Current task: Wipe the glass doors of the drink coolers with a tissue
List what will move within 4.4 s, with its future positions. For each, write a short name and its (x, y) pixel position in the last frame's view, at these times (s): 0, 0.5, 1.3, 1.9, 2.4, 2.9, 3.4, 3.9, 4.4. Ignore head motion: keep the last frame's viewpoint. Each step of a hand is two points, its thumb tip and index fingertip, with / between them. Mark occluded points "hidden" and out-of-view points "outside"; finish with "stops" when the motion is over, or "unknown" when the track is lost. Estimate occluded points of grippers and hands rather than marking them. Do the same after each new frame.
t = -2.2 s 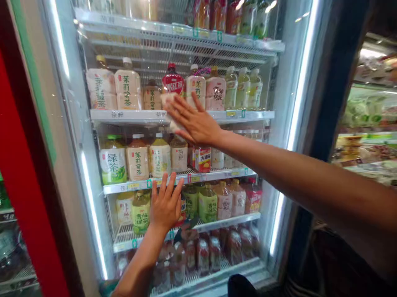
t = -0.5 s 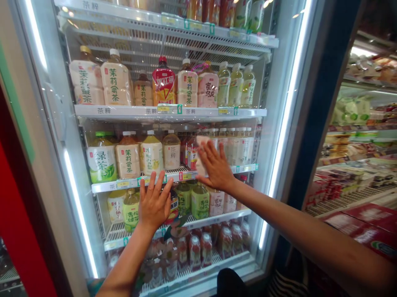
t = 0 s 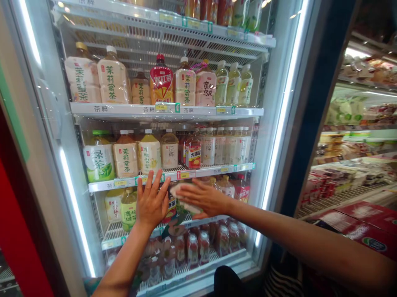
white tissue: (185, 196) (184, 203) (194, 193) (200, 139) (152, 176) (159, 182) (179, 150) (205, 173) (184, 215)
left hand: (166, 193)/(170, 177) (167, 194)/(170, 177) (166, 193)/(171, 177) (162, 197)/(167, 179) (131, 179)/(128, 161) (131, 180)/(129, 161) (130, 180)/(129, 161) (162, 206)/(168, 190) (169, 214)/(173, 200)
right hand: (192, 208)/(179, 193) (194, 216)/(179, 203) (197, 209)/(189, 189) (187, 163)/(198, 135) (160, 197)/(142, 171) (166, 199)/(146, 181) (176, 177)/(171, 153) (192, 194)/(198, 172) (185, 226)/(184, 206)

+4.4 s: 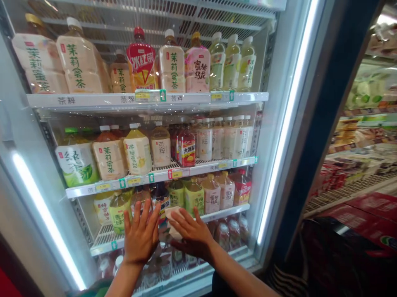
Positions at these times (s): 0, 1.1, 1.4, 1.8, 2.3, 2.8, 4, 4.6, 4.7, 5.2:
white tissue: (174, 221) (181, 225) (235, 171) (219, 103) (154, 86) (122, 51) outside (114, 20) outside outside
left hand: (157, 219)/(159, 206) (156, 223)/(159, 210) (162, 226)/(159, 210) (159, 192)/(162, 166) (136, 128)/(138, 91) (108, 95)/(103, 54) (100, 20)/outside (83, 10)/outside (79, 13)/outside (86, 31)/outside
right hand: (176, 233)/(172, 212) (190, 236)/(178, 222) (221, 189)/(236, 168) (205, 136)/(215, 94) (164, 120)/(140, 67) (140, 93)/(106, 42) outside (117, 37)/outside (106, 3)/outside (168, 12)/outside

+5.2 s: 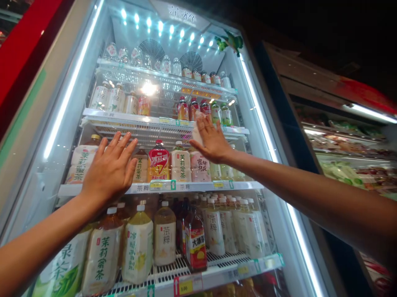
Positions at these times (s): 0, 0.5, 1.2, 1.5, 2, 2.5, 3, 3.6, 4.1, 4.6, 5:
white tissue: (198, 130) (192, 158) (180, 159) (184, 139) (159, 181) (158, 186) (193, 158) (225, 195) (270, 177) (241, 207) (194, 216)
left hand: (136, 159)/(138, 140) (162, 177)/(162, 154) (158, 187)/(158, 162) (154, 191)/(155, 164) (142, 211)/(146, 181) (141, 212)/(145, 182) (144, 212)/(146, 181) (211, 215)/(212, 187) (229, 217)/(231, 190) (211, 232)/(214, 202) (160, 245)/(164, 210)
right hand: (186, 147)/(191, 117) (194, 175)/(190, 141) (182, 187)/(174, 146) (174, 162)/(177, 128) (159, 213)/(148, 163) (162, 217)/(149, 169) (185, 192)/(187, 152) (223, 219)/(224, 177) (250, 197)/(267, 168) (234, 236)/(239, 193) (188, 251)/(187, 197)

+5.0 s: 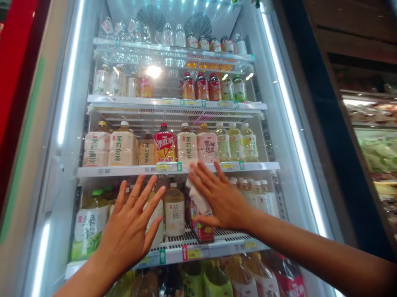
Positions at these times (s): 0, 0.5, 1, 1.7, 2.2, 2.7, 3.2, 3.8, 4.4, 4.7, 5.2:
white tissue: (196, 193) (146, 250) (187, 242) (227, 273) (248, 274) (241, 292) outside (185, 266) (189, 261) (197, 290) (189, 242)
left hand: (164, 217)/(166, 187) (123, 241)/(122, 210) outside/(123, 263) (162, 296)/(160, 269) outside/(159, 269) outside/(160, 268) (162, 295)/(160, 269) (162, 295)/(160, 270) outside/(160, 271) outside/(159, 271) (157, 252)/(162, 226)
right hand: (191, 222)/(189, 175) (157, 294)/(134, 239) outside/(175, 246) (206, 286)/(225, 254) (228, 291)/(250, 262) outside/(237, 280) outside/(199, 288) outside/(188, 252) (173, 290)/(193, 247) outside/(199, 267) (176, 263)/(191, 232)

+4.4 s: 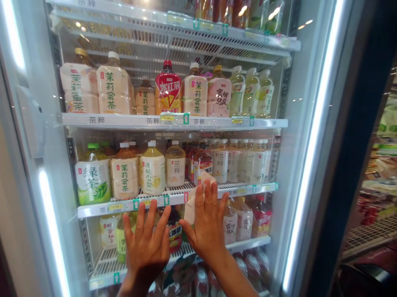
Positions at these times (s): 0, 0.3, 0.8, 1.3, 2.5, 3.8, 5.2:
white tissue: (195, 200) (200, 220) (196, 186) (191, 166) (187, 224) (182, 219) (184, 224)
left hand: (168, 226)/(169, 208) (168, 227)/(169, 208) (166, 194)/(173, 171) stops
right hand: (180, 221)/(200, 190) (187, 232)/(203, 204) (182, 203)/(200, 177) (179, 184)/(194, 158) (188, 229)/(187, 210) (182, 231)/(175, 211) (179, 243)/(176, 201)

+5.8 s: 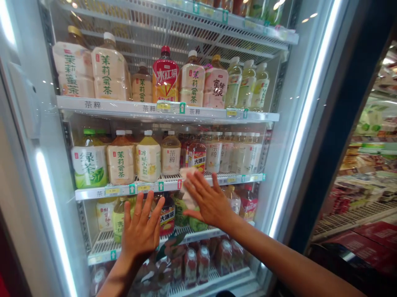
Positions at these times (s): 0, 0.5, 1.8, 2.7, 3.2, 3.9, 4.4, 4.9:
white tissue: (189, 187) (182, 206) (134, 127) (152, 139) (197, 127) (198, 137) (189, 133) (181, 146)
left hand: (160, 216)/(163, 198) (154, 229)/(162, 214) (109, 179)/(102, 154) (169, 171)/(151, 142) (215, 160)/(232, 128) (216, 166)/(228, 141) (212, 173)/(221, 138) (201, 187)/(208, 148)
right hand: (179, 215)/(179, 185) (176, 236)/(173, 210) (125, 174)/(123, 123) (160, 174)/(161, 138) (225, 152)/(248, 122) (226, 165)/(245, 137) (226, 165)/(245, 139) (226, 165)/(243, 140)

